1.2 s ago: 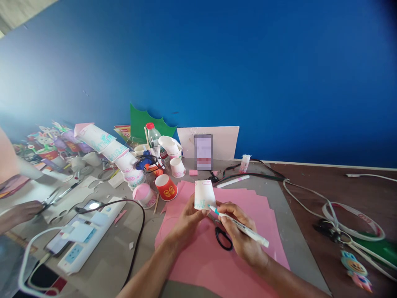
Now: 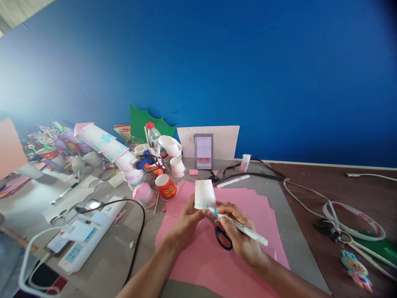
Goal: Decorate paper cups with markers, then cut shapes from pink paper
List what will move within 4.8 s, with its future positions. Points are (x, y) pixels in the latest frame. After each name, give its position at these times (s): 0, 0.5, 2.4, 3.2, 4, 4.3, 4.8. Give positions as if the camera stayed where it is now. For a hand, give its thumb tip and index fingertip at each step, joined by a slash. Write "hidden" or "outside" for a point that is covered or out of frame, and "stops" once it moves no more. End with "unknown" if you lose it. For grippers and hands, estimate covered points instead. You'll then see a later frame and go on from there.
white marker with teal tip: (238, 225) (241, 225) (242, 221) stops
right hand: (220, 213)/(217, 219) (223, 213)/(220, 217) (225, 212)/(222, 216) (227, 206)/(224, 210) (225, 207)/(223, 209) stops

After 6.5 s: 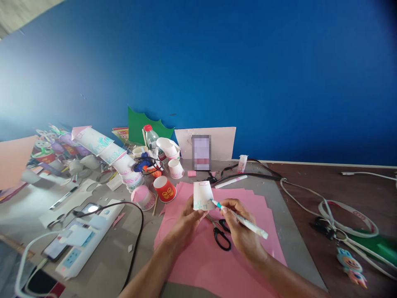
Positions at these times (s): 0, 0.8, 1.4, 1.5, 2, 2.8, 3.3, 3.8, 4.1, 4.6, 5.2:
right hand: (223, 207)/(221, 208) (224, 210)/(221, 212) (222, 210)/(220, 213) (222, 211)/(219, 213) (222, 211)/(220, 214) (224, 212)/(222, 216) (222, 211)/(220, 215) (222, 213)/(220, 217) (222, 211)/(220, 215) (223, 212)/(222, 216) (224, 210)/(223, 213)

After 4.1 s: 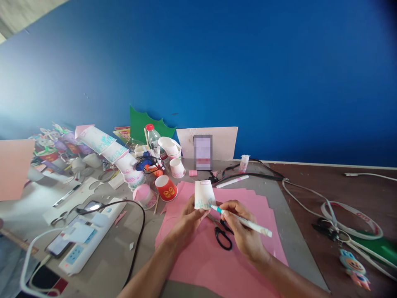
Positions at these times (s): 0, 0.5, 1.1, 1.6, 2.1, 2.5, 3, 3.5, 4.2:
white marker with teal tip: (241, 220) (243, 220) (244, 218) (244, 219) (244, 217) (245, 217) (242, 212) (239, 219) (239, 222)
right hand: (224, 211)/(221, 214) (224, 212)/(223, 216) (226, 209)/(224, 213) (225, 211)/(224, 214) (225, 208)/(224, 211) (227, 208)/(225, 212) (233, 200)/(224, 195) (229, 205)/(221, 200) (223, 211)/(220, 208)

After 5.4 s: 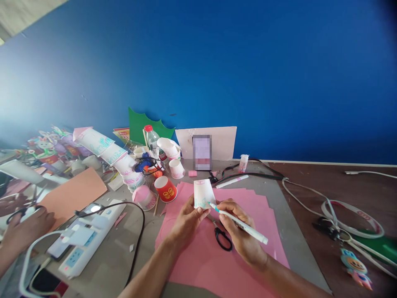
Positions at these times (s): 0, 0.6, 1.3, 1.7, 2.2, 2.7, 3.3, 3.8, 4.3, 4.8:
white marker with teal tip: (239, 223) (241, 223) (242, 219) (244, 217) (246, 213) (242, 218) stops
right hand: (221, 212)/(217, 213) (223, 211)/(220, 214) (225, 207)/(222, 211) (226, 207)/(223, 210) (232, 201)/(226, 200) (226, 204)/(219, 205) (222, 209)/(221, 210) stops

